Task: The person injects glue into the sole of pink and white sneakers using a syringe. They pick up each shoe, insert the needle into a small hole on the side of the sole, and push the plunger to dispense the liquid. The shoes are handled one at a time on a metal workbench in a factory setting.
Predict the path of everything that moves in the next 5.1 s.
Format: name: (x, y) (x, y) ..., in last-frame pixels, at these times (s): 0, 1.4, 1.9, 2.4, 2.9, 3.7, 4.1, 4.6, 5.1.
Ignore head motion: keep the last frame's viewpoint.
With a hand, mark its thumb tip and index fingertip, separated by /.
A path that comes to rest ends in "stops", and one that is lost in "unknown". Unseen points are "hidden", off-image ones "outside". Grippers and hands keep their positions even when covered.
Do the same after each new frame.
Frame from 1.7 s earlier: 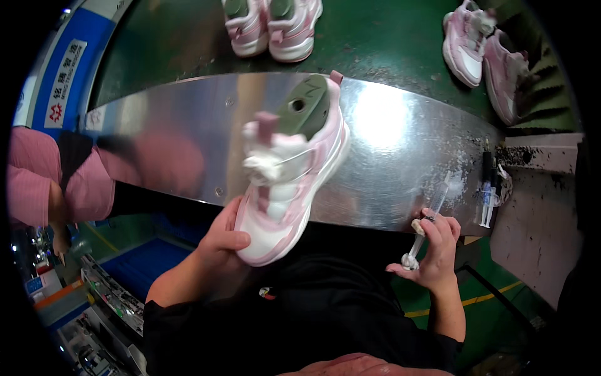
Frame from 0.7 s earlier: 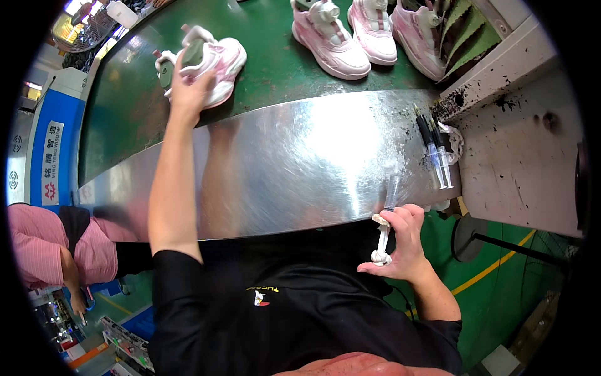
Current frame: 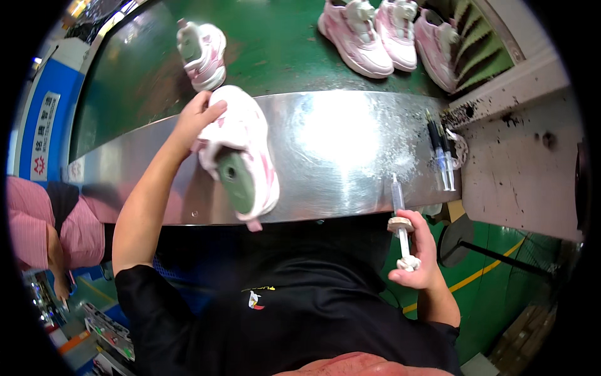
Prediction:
clear glue syringe with padded plunger: (400, 218) (324, 160) (338, 172) (343, 190) (350, 221) (356, 234) (357, 231) (353, 236) (338, 224)
pink and white sneaker: (239, 155) (206, 164) (223, 160) (242, 158) (253, 171) (256, 178) stops
left hand: (220, 107)/(220, 99) (229, 169)/(240, 105) (222, 153)/(229, 98) (216, 138)/(234, 101) (198, 130)/(219, 116) (202, 118)/(220, 105) (205, 120)/(221, 106) (207, 126)/(222, 111) (208, 178)/(210, 152)
right hand: (388, 277)/(400, 211) (441, 233)/(336, 147) (441, 238)/(354, 165) (443, 249)/(352, 193) (432, 267)/(365, 224) (430, 276)/(363, 238) (434, 267)/(365, 234) (424, 281)/(360, 242) (398, 280)/(345, 230)

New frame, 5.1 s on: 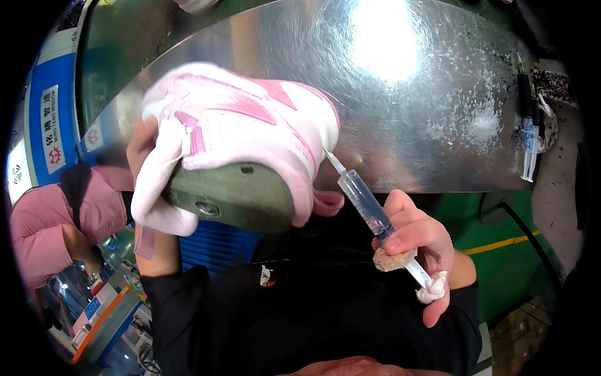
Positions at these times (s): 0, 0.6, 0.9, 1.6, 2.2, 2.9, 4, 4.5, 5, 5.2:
clear glue syringe with padded plunger: (377, 223) (346, 217) (343, 235) (398, 323) (407, 342) (406, 311) (447, 295) (401, 315) (433, 315) (482, 235)
pink and white sneaker: (239, 146) (239, 169) (245, 166) (281, 165) (306, 168) (308, 154) (278, 175) (282, 170) (277, 173) (238, 161)
left hand: (167, 161)/(165, 119) (213, 234)/(218, 190) (256, 250)/(268, 196) (316, 245)/(344, 222) (344, 242)/(381, 219) (368, 221)/(410, 206) (320, 249)/(352, 212) (319, 246)/(347, 216) (317, 249)/(344, 212) (254, 246)/(281, 190)
right hand: (432, 328)/(386, 242) (376, 323)/(348, 235) (378, 351)/(339, 252) outside/(382, 350) outside/(385, 370) (353, 360)/(375, 331) outside/(449, 306) outside/(393, 343) outside/(433, 347) (430, 330)/(485, 234)

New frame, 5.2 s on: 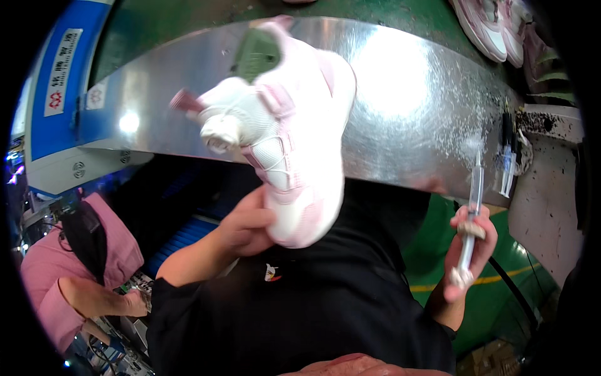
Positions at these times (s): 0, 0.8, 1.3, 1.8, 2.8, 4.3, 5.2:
clear glue syringe with padded plunger: (472, 216) (459, 207) (457, 207) (463, 218) (479, 171) (443, 172) (423, 227)
pink and white sneaker: (286, 132) outside outside outside outside outside hidden
pink and white sneaker: hidden outside outside (278, 74) (318, 133) (313, 121) hidden
left hand: (277, 217)/(303, 175) outside outside (235, 53)/(229, 19) (298, 111)/(327, 25) (283, 72)/(307, 18) unknown
right hand: (435, 306)/(474, 217) (433, 253)/(455, 207) (430, 256)/(453, 209) (432, 259)/(468, 201) unknown

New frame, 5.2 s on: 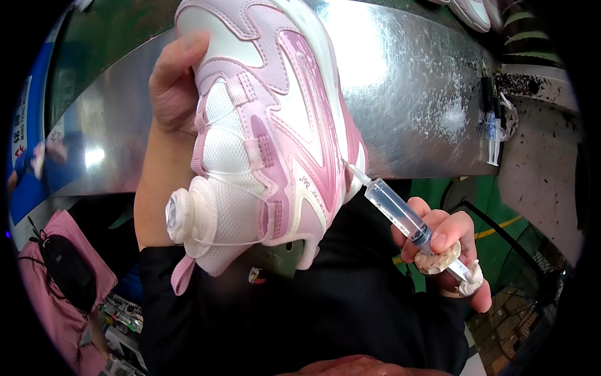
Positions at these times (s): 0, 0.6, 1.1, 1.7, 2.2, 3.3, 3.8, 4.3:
clear glue syringe with padded plunger: (413, 228) (404, 243) (407, 240) (404, 236) (391, 229) (359, 239) (417, 299) (425, 307)
pink and white sneaker: hidden hidden hidden (253, 141) (242, 144) (242, 161) (275, 154) (297, 149)
right hand: (488, 313)/(433, 242) (467, 326)/(423, 263) (471, 314)/(430, 260) (466, 312)/(421, 253) (441, 311)/(404, 246) (403, 340)/(363, 255) outside/(416, 326) outside/(418, 333)

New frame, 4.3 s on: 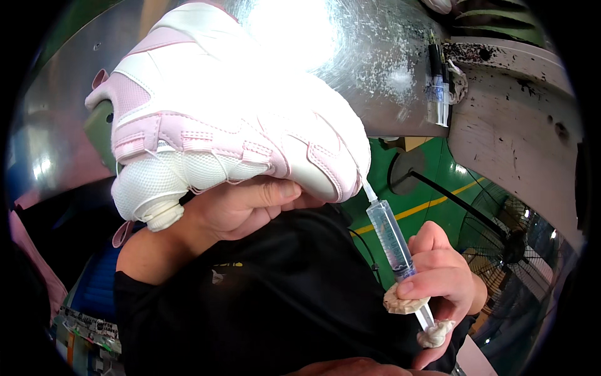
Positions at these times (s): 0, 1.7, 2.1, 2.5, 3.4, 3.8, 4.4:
clear glue syringe with padded plunger: (401, 263) (380, 101) (382, 97) (365, 86) (375, 112) (412, 144) (448, 145)
pink and white sneaker: (235, 118) (204, 86) outside stops
pink and white sneaker: hidden hidden hidden hidden (157, 41) (190, 56) (195, 52)
left hand: (294, 187)/(320, 162) (195, 180)/(207, 101) outside unknown
right hand: (415, 366)/(401, 292) (335, 157)/(381, 95) (336, 150)/(385, 88) (321, 158)/(373, 83) (350, 194)/(379, 104) (403, 210)/(412, 130) (492, 272)/(464, 137)

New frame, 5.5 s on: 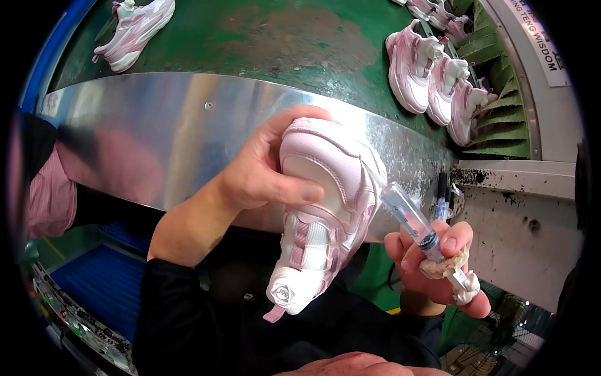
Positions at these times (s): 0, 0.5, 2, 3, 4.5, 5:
clear glue syringe with padded plunger: (425, 239) (413, 240) (382, 277) (384, 274) (354, 264) (371, 297)
pink and white sneaker: (325, 211) (343, 200) (321, 200) hidden (280, 213) (291, 215)
left hand: (315, 198)/(333, 119) (304, 167)/(318, 100) (272, 108)/(301, 102) unknown
right hand: (494, 313)/(447, 250) (472, 310)/(433, 250) (429, 332)/(398, 288) (432, 320)/(400, 283) (370, 330)/(357, 270) (408, 365)/(374, 306)

